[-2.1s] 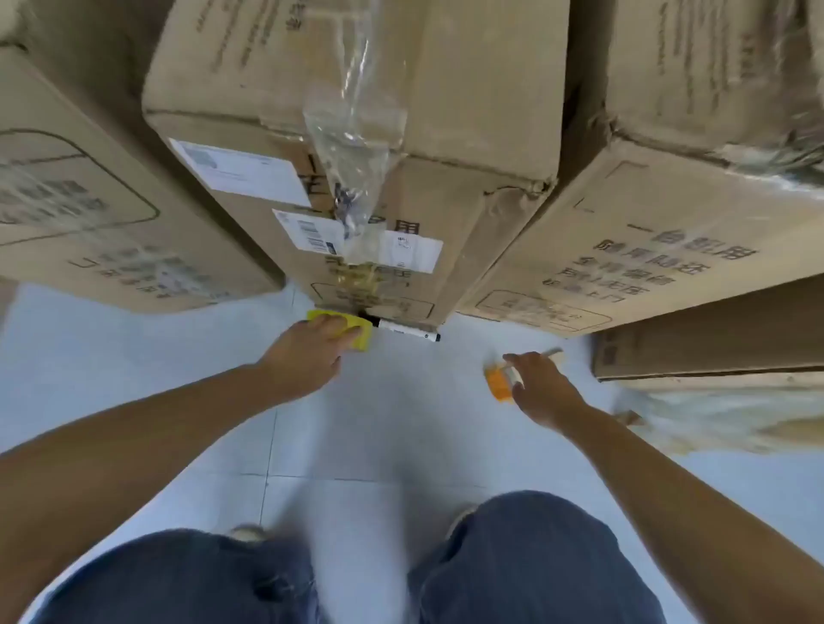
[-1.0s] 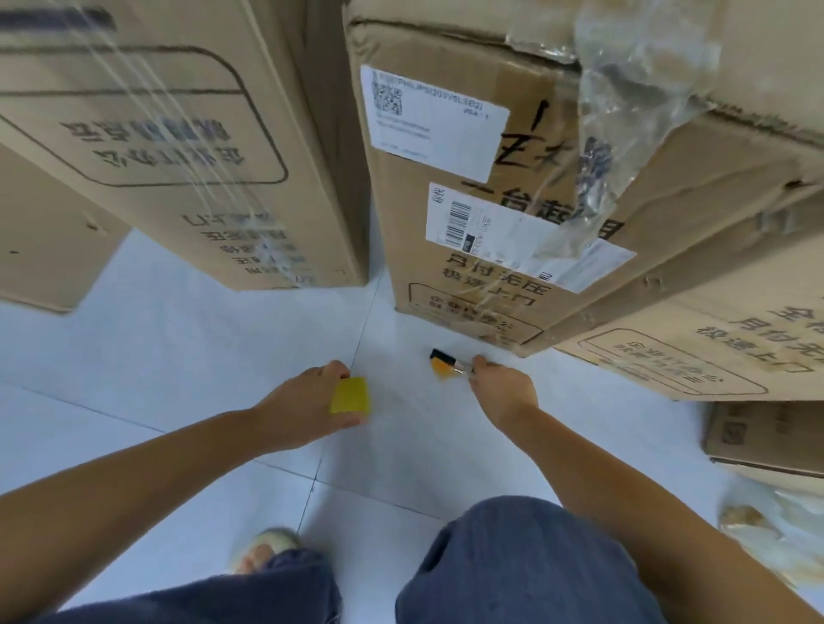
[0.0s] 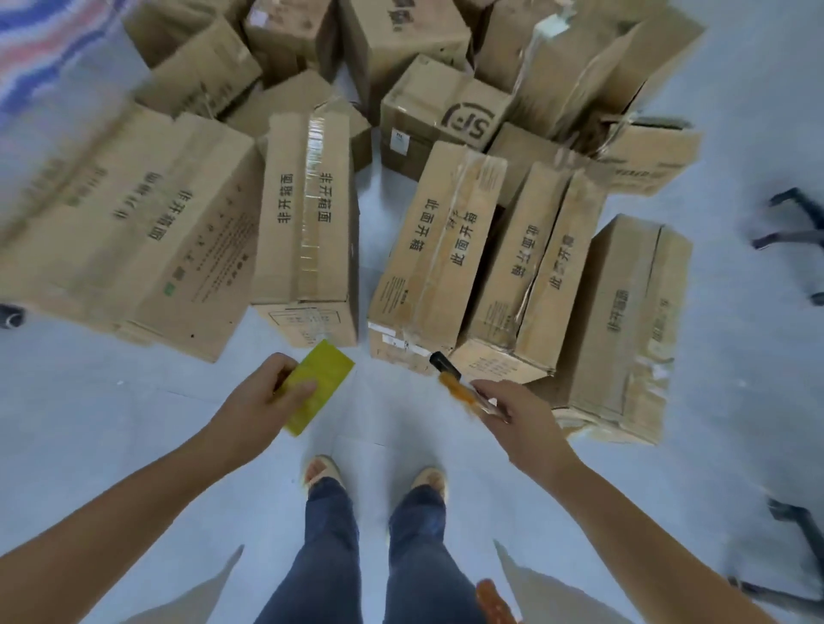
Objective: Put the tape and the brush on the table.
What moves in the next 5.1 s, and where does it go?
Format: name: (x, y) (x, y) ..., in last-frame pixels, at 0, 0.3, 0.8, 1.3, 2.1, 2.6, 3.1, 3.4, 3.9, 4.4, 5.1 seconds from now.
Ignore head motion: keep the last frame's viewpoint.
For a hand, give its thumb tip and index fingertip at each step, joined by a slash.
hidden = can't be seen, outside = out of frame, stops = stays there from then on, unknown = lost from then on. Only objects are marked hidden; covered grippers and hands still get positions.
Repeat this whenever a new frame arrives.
yellow tape roll: (317, 383) (353, 429) (358, 493) outside hidden hidden hidden hidden hidden hidden hidden
orange-bristled wooden brush: (466, 394) (554, 456) outside outside hidden hidden hidden hidden hidden hidden hidden
white marker with black cap: (463, 385) (548, 447) outside outside hidden hidden hidden hidden hidden hidden hidden
left hand: (311, 377)/(304, 388) (342, 418)/(339, 432) (353, 524)/(368, 490) outside unknown
right hand: (480, 409)/(463, 395) (544, 463)/(537, 444) outside outside unknown

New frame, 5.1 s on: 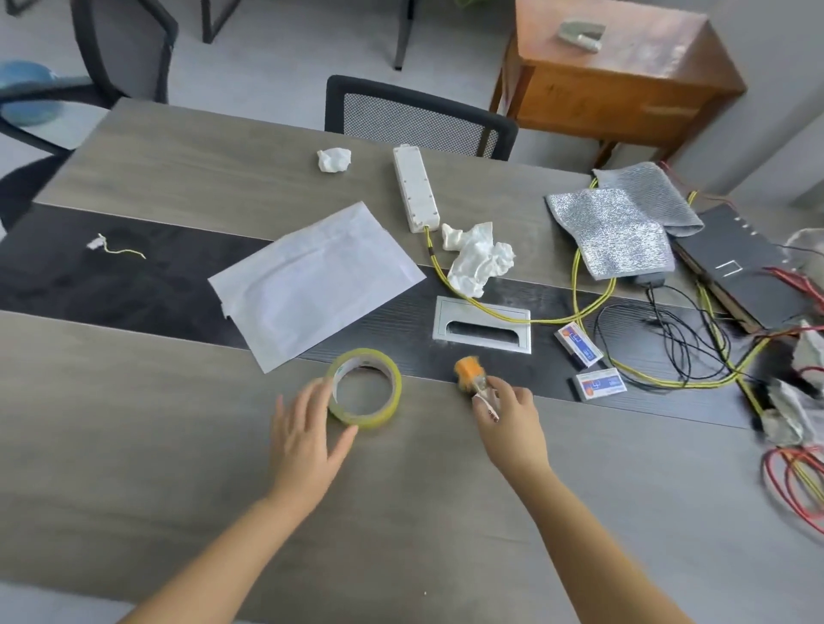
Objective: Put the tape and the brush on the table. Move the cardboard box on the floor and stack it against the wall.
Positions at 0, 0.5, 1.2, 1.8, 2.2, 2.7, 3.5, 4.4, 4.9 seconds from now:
orange-bristled wooden brush: (479, 385) (441, 416) (450, 434) (450, 434) (450, 434) hidden hidden hidden hidden
white marker with black cap: (494, 434) (495, 417) (495, 417) (495, 417) (495, 417) hidden hidden hidden hidden
left hand: (356, 412)/(334, 388) (319, 476)/(304, 447) outside outside outside unknown
right hand: (477, 400)/(484, 377) (452, 437)/(453, 401) outside/(440, 612) outside outside unknown

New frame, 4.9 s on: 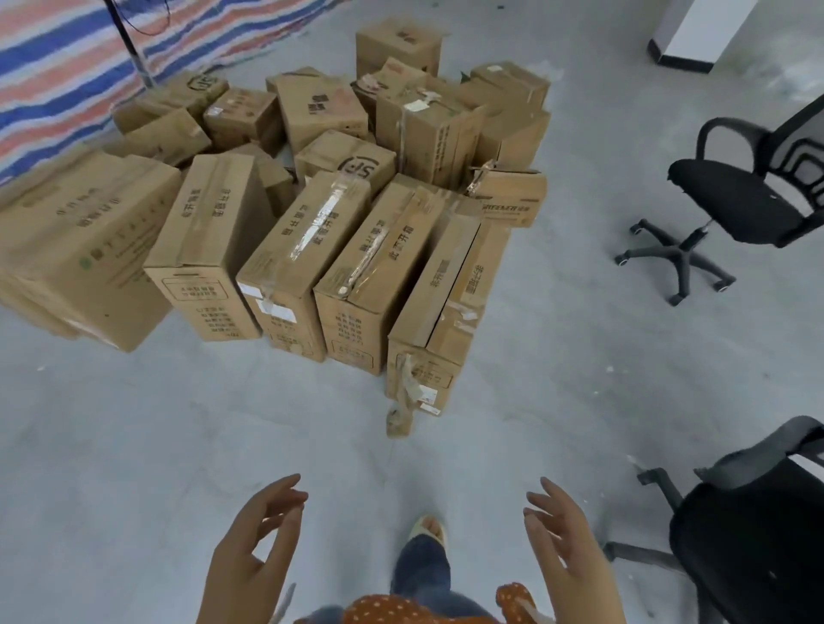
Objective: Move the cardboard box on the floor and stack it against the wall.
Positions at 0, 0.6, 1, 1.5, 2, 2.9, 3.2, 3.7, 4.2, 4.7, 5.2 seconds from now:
long cardboard box with dangling tape: (447, 306) (447, 306) (447, 306) (447, 307) (452, 289) (499, 172) (444, 127) (103, 279) hidden hidden hidden
left hand: (306, 505)/(317, 479) (357, 308)/(368, 278) (396, 312)/(391, 307) (419, 317)/(408, 328) (418, 296)/(413, 293) (459, 206)/(440, 192) (449, 212)/(408, 196) outside unknown
right hand: (518, 515)/(523, 474) (498, 312)/(508, 309) (480, 338)/(486, 333) (450, 342)/(458, 345) (474, 306)/(480, 302) (564, 217)/(569, 196) (582, 197)/(583, 168) (307, 405)/(292, 342) unknown

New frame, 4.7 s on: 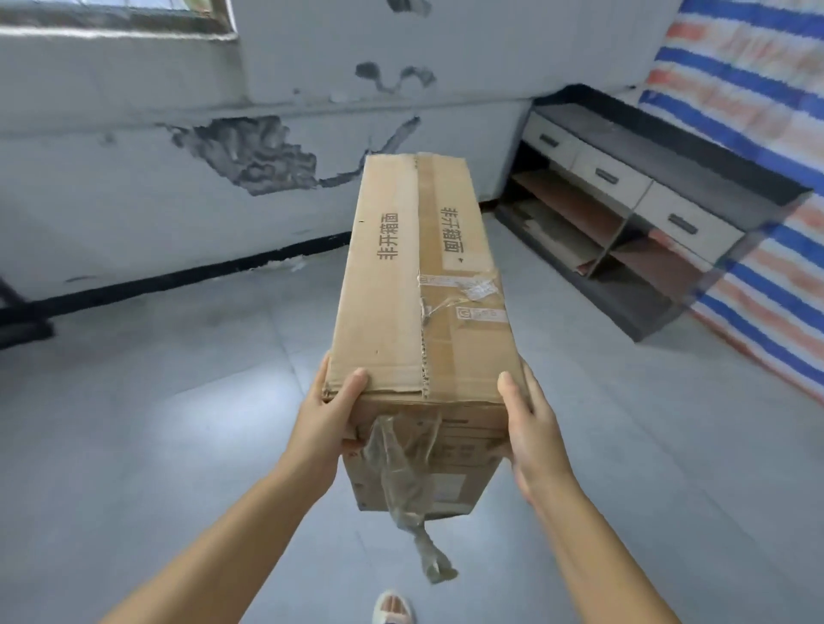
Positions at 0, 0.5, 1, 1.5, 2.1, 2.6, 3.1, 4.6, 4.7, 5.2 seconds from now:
long cardboard box with dangling tape: (420, 309) (113, 279) outside outside outside (17, 284) (3, 274) outside outside hidden
left hand: (363, 368)/(357, 342) (90, 359)/(69, 345) outside outside outside outside outside outside/(0, 260) (23, 301)/(55, 281) (225, 395)/(264, 391)
right hand: (497, 369)/(499, 347) (235, 302)/(238, 287) outside/(3, 241) outside (53, 310)/(62, 298) (65, 326)/(79, 319) (51, 309)/(83, 306) outside/(69, 361) outside/(97, 427) outside

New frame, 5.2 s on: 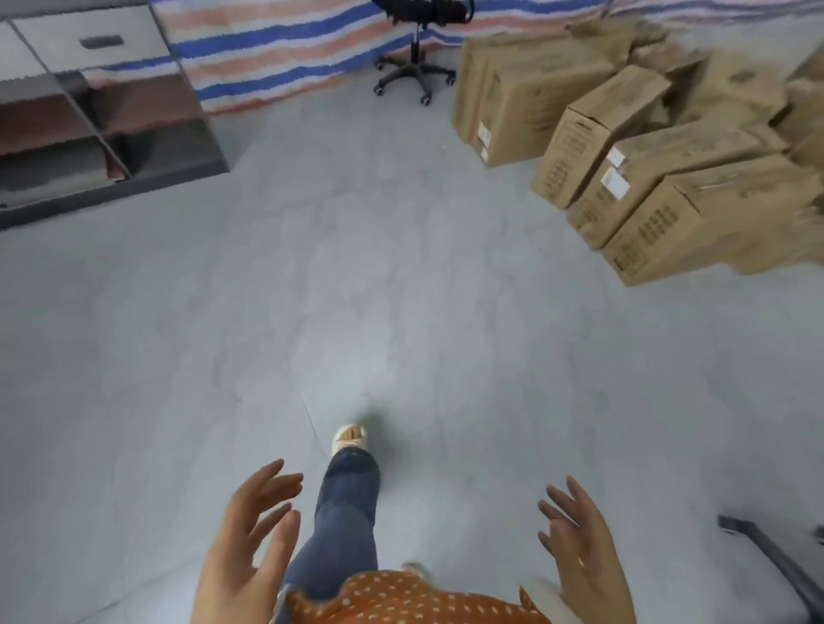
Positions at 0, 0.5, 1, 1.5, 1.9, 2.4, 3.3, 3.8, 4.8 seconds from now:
long cardboard box with loose flap: (702, 219) (702, 219) (702, 219) (702, 219) (702, 219) (702, 219) (727, 207) (738, 184) outside
left hand: (297, 527)/(299, 469) (378, 222)/(393, 187) (532, 127)/(548, 100) (629, 99)/(654, 76) (717, 40)/(720, 40) (696, 146)/(695, 146) (707, 166)/(703, 169) (752, 103)/(745, 108) outside
right hand: (564, 545)/(559, 475) (542, 256)/(561, 258) (700, 157)/(705, 184) (788, 115)/(791, 130) outside (764, 163)/(764, 172) (746, 190)/(755, 190) (803, 132)/(807, 130) outside

